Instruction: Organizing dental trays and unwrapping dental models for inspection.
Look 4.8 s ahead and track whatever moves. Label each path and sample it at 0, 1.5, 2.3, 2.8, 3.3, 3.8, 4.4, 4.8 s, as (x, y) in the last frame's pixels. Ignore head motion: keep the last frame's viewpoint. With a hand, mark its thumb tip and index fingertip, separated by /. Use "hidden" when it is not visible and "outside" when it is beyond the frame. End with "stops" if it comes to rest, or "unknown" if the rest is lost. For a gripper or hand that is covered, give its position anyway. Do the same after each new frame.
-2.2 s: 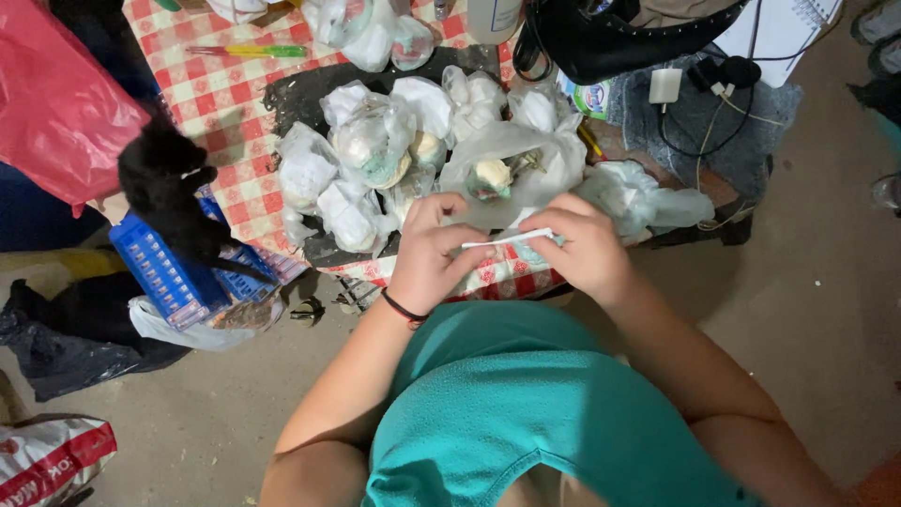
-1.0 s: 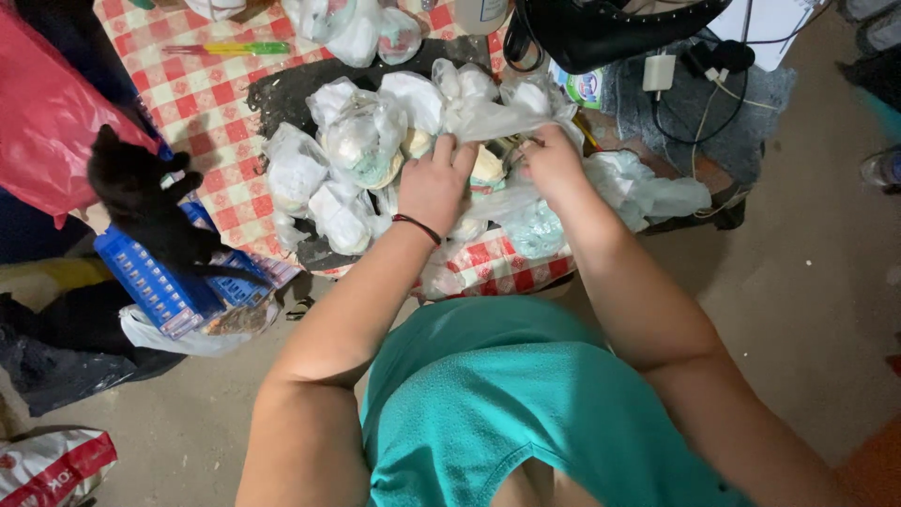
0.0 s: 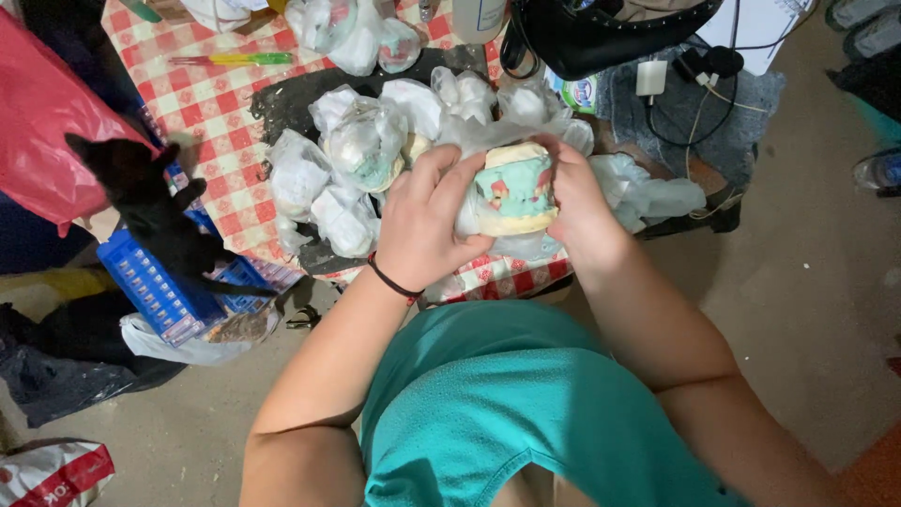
teal and cream dental model on a metal articulator: (514, 189) (549, 207) (498, 210) (523, 242) (698, 333) outside outside outside
small translucent white plastic bag: (486, 141) (491, 151) (532, 132) (564, 143) (800, 252) outside outside outside
left hand: (481, 229)/(481, 155) (493, 230)/(515, 179) (513, 229)/(477, 155) (526, 262)/(511, 192) (666, 342)/(708, 293) outside outside outside
right hand: (528, 141)/(521, 145) (542, 141)/(537, 136) (557, 162)/(561, 148) (636, 182)/(611, 142) (852, 290)/(811, 242) outside outside outside

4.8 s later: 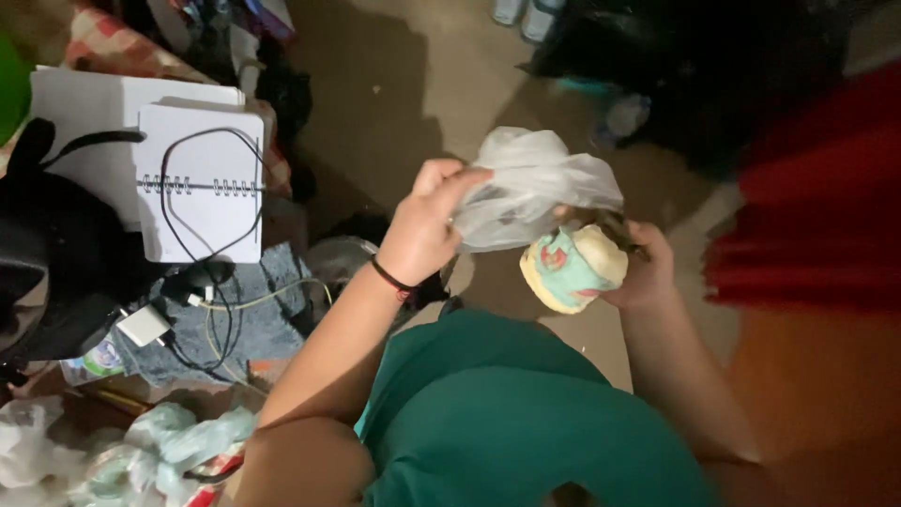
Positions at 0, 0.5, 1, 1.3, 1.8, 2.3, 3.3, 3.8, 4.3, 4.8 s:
teal and cream dental model on a metal articulator: (577, 265) (576, 14) outside outside outside outside outside stops
small translucent white plastic bag: (532, 186) (436, 9) outside outside outside outside outside outside outside outside
folded white paper slip: hidden (443, 111) (344, 57) (220, 7) outside outside outside hidden hidden hidden
left hand: (452, 221)/(490, 176) (415, 77)/(385, 15) (315, 29)/outside outside outside outside outside outside outside outside
right hand: (632, 219)/(586, 214) outside outside outside outside outside outside outside outside outside

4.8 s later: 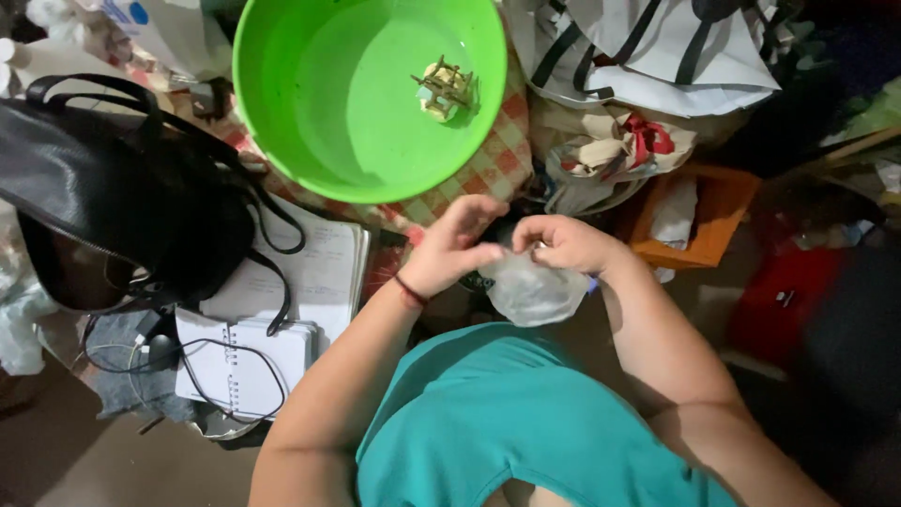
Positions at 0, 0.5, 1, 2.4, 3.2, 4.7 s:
small translucent white plastic bag: (535, 287) (520, 175) hidden hidden hidden hidden
left hand: (502, 254)/(497, 203) (535, 201)/(498, 155) (454, 172)/(457, 154) (415, 256)/(392, 234) outside outside
right hand: (532, 258)/(515, 250) (520, 203)/(525, 176) (491, 88)/(487, 91) (503, 156)/(507, 151) outside outside

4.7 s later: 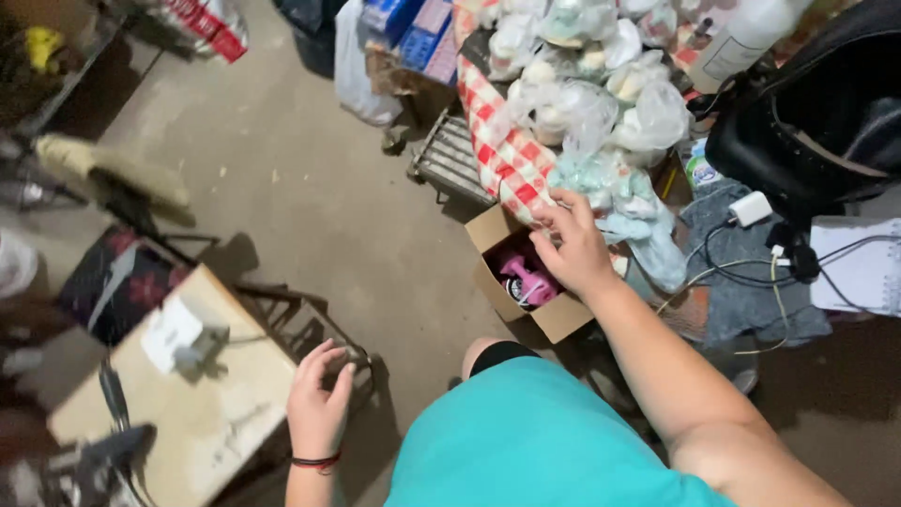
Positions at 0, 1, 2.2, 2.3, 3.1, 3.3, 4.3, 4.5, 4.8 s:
large clear plastic bag: (580, 115) (580, 115) (577, 101) (582, 92) (588, 54) (590, 44) (615, 31) (633, 37) (657, 26)
left hand: (349, 368)/(344, 355) (415, 51)/(419, 45) (528, 99)/(535, 96) (548, 83)/(565, 64) (605, 30)/(591, 48) outside/(590, 33) outside outside (612, 20)/outside
right hand: (536, 234)/(536, 213) (568, 100)/(574, 89) (605, 79)/(605, 90) (603, 60)/(603, 71) (580, 58)/(593, 54) (573, 41)/(592, 36) (580, 42)/(583, 37) (610, 29)/(611, 24) (654, 14)/(664, 15)

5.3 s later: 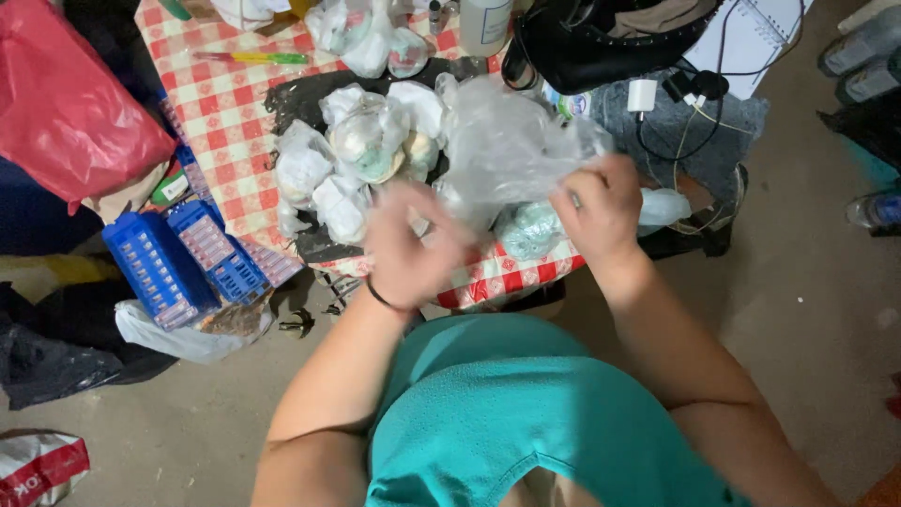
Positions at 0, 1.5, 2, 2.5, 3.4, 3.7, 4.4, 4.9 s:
large clear plastic bag: (510, 152) (491, 188) (465, 183) (455, 191) (466, 181) stops
white paper note with red and dark handwriting: hidden hidden (458, 206) (461, 209) (470, 219) (452, 220) (474, 230) (474, 205)
left hand: (460, 222)/(443, 216) (470, 262)/(473, 252) (418, 224)/(415, 212) (451, 246)/(445, 203) (433, 251)/(440, 189) (452, 229)/(431, 181) (460, 239)/(435, 192) (453, 230)/(441, 225)
right hand: (561, 180)/(566, 186) (501, 199)/(513, 199) (504, 209)/(480, 206) (479, 236)/(458, 202) (502, 220)/(483, 233) (525, 217)/(501, 182) (497, 221)/(527, 213) (508, 185)/(520, 168)

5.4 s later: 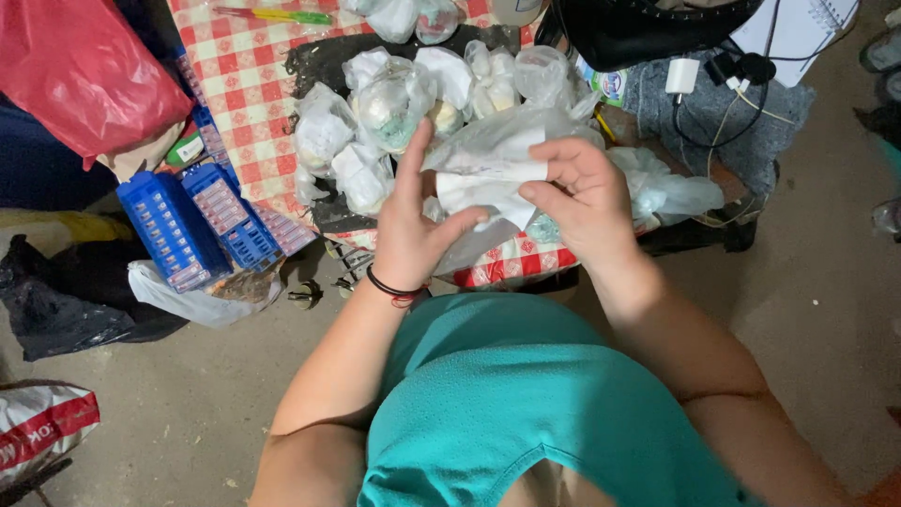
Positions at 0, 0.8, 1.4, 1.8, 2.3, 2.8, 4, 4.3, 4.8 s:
large clear plastic bag: (500, 155) (498, 184) (496, 168) (496, 172) (487, 177) (503, 170) (484, 168) (486, 138) (486, 138)
teal and cream dental model on a metal articulator: (489, 195) (489, 195) (505, 182) (496, 182) (514, 201) (582, 145) (594, 185) (584, 194) (521, 202)
left hand: (490, 212)/(441, 137) (467, 196)/(449, 196) (493, 145)/(491, 133) (485, 155)/(497, 138) (463, 170)/(465, 168) (476, 204)/(489, 190) (499, 226)/(515, 186) (555, 241)/(550, 150) (539, 242)/(499, 152)
right hand: (519, 188)/(537, 151) (530, 193)/(553, 187) (527, 158)/(527, 138) (500, 185)/(514, 188) (537, 213)/(543, 209) (636, 125)/(629, 131) (605, 122)/(590, 132) (584, 133)/(566, 142) (631, 129)/(561, 160)

